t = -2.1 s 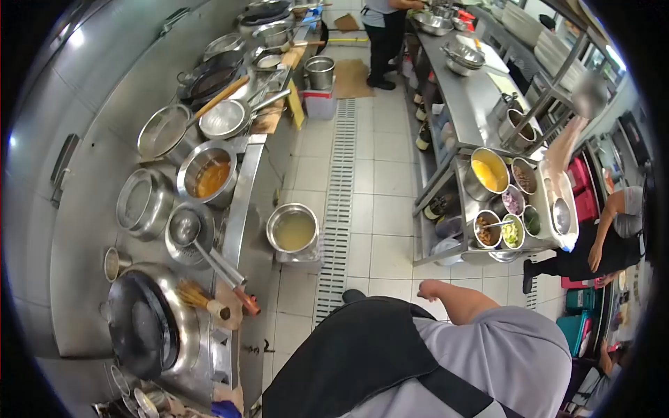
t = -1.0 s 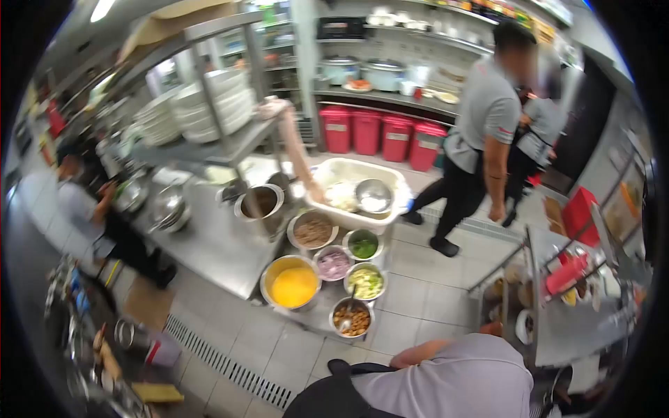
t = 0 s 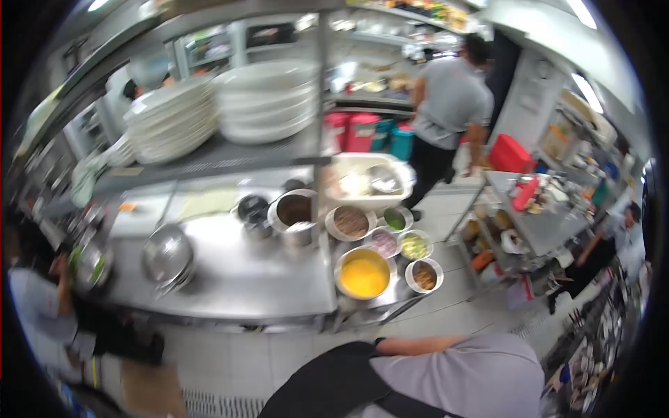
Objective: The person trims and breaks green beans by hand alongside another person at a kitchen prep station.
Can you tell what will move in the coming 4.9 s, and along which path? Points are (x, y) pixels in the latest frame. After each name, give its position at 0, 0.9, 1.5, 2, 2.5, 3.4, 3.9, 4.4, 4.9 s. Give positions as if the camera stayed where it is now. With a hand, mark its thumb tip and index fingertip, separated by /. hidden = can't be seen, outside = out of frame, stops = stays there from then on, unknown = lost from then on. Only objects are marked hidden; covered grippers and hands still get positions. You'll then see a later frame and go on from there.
stack of steel colanders: (168, 257) (158, 250) (155, 216) (152, 221) stops
left hand: (276, 400)/(274, 402) outside (97, 272)/(91, 265) (81, 255)/(81, 257) (81, 263)/(77, 259) (85, 264)/(76, 255) (83, 262)/(78, 255) (79, 261)/(78, 253) (78, 255)/(76, 251)
right hand: (374, 356)/(376, 355) (157, 291)/(141, 271) (148, 245)/(140, 225) (151, 290)/(151, 273) (152, 289)/(154, 276) stops

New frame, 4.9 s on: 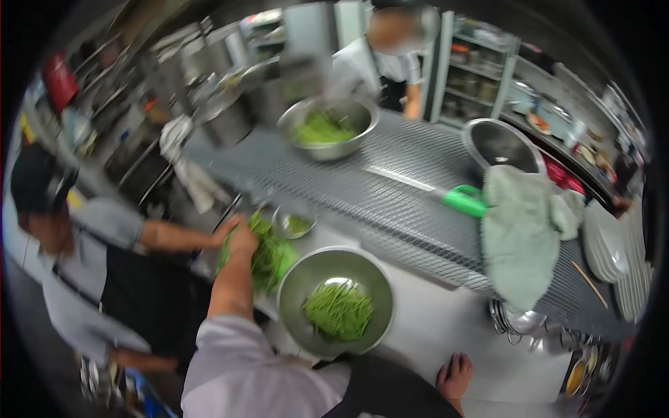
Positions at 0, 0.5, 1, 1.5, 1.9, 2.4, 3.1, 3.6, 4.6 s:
large bunch of green beans: (251, 230) (244, 229) (251, 206) (377, 243) (457, 300) (450, 332) (452, 341) (455, 341) (471, 343)
left hand: (250, 233)/(247, 225) (246, 233)/(236, 219) (256, 207)/(252, 198) (380, 218)/(378, 203) (454, 289)/(449, 274) (450, 320)/(440, 312) (449, 360)/(451, 347) (450, 363)/(450, 356) (491, 356)/(491, 353)
right hand: (442, 369)/(453, 356) (444, 368)/(455, 355) (445, 367)/(456, 355) (446, 370)/(455, 357) (470, 373)/(474, 363) (462, 362)/(473, 338) (456, 358)/(460, 342) (466, 357)/(469, 344) (486, 363)/(487, 363)

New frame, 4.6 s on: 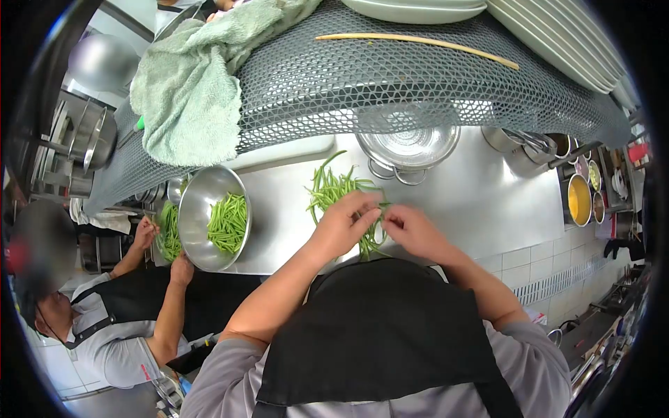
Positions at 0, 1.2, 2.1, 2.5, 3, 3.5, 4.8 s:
small handful of green bean pieces: (382, 212) (382, 227) (378, 238) (373, 253) (391, 217) (381, 201) (398, 212)
left hand: (374, 213)/(375, 209) (374, 220)/(374, 223) (372, 238)/(370, 238) (366, 241)/(364, 249) (325, 207)/(330, 219) (339, 199)/(344, 211) (379, 211)/(385, 216)
right hand: (385, 222)/(390, 222) (387, 232)/(391, 227) (379, 241)/(382, 241) (379, 256)/(376, 259) (391, 219)/(397, 221) (383, 207)/(385, 201) (402, 216)/(407, 213)

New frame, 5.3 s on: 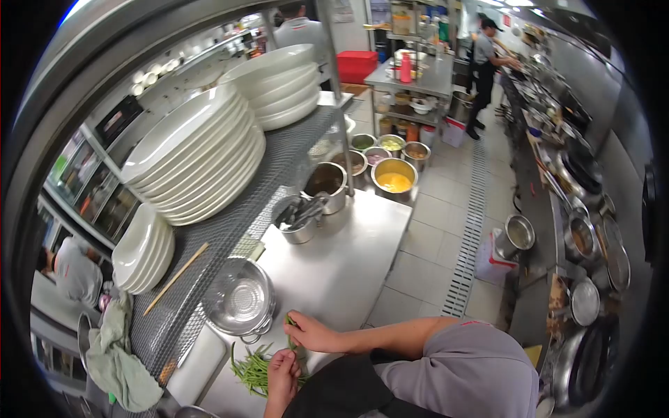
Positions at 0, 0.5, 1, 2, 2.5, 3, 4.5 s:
small handful of green bean pieces: (292, 329) (342, 336) (396, 327) (288, 358) (282, 363) (274, 380) (271, 371)
left hand: (290, 353)/(293, 353) (328, 349)/(330, 351) (387, 336)/(386, 341) (270, 387)/(272, 386) (267, 385)/(270, 381) (270, 387)/(270, 384) (265, 382)/(272, 387)
right hand: (284, 326)/(289, 329) (342, 333)/(340, 339) (397, 325)/(393, 331) (292, 364)/(284, 353) (284, 368)/(285, 363) (276, 385)/(282, 379) (262, 369)/(269, 371)

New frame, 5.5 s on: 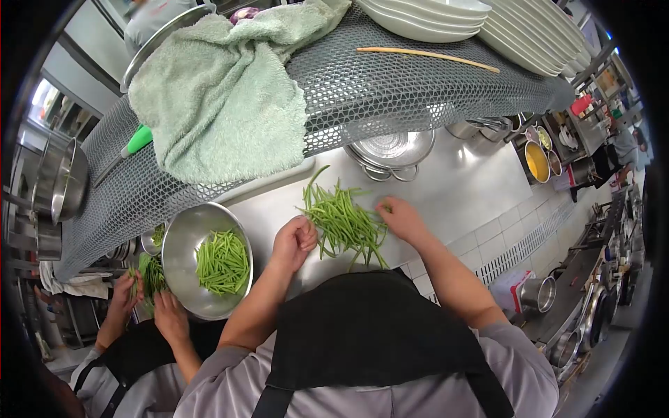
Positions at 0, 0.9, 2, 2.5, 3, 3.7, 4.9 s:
small handful of green bean pieces: (385, 208) (352, 213) (402, 188) (388, 200) (396, 224) (389, 201) (370, 214)
left hand: (301, 217)/(302, 231) (346, 213)/(339, 213) (347, 208)/(353, 220) (368, 230)/(365, 240) (330, 221)/(335, 230) (336, 210)/(343, 222) (360, 213)/(358, 212)
right hand: (378, 208)/(378, 206) (352, 219)/(355, 211) (393, 182)/(392, 185) (383, 195)/(379, 202) (392, 208)/(388, 211) (383, 205)/(387, 200) (373, 220)/(377, 213)

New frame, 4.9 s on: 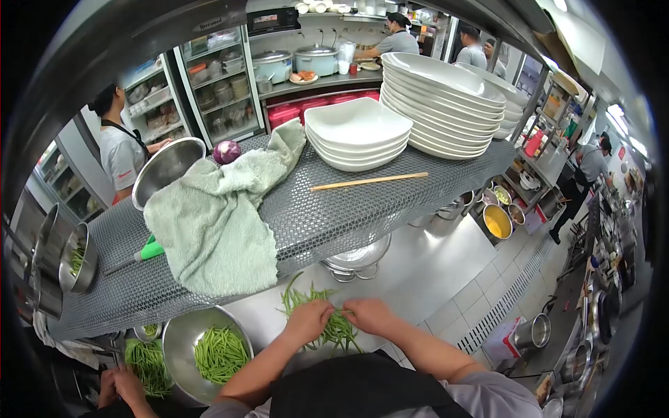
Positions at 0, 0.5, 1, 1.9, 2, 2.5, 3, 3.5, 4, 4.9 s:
small handful of green bean pieces: (341, 309) (344, 303) (367, 278) (360, 299) (361, 299) (367, 302) (346, 306) (353, 306) (345, 313) (347, 313)
left hand: (331, 310)/(330, 309) (313, 301)/(317, 304) (323, 308)/(330, 308) (327, 305)/(332, 311) (325, 304)/(331, 310) (297, 301)/(301, 301) (300, 310)/(306, 308) (326, 304)/(327, 308) (326, 308)/(321, 310) (323, 308)/(324, 315)
right hand: (343, 314)/(347, 308) (338, 303)/(343, 303) (357, 277)/(356, 276) (354, 291)/(348, 295) (353, 293)/(348, 297) (360, 290)/(358, 298) (347, 309)/(346, 303) (347, 313)/(349, 308) (340, 320)/(347, 316) (339, 318)/(349, 322)

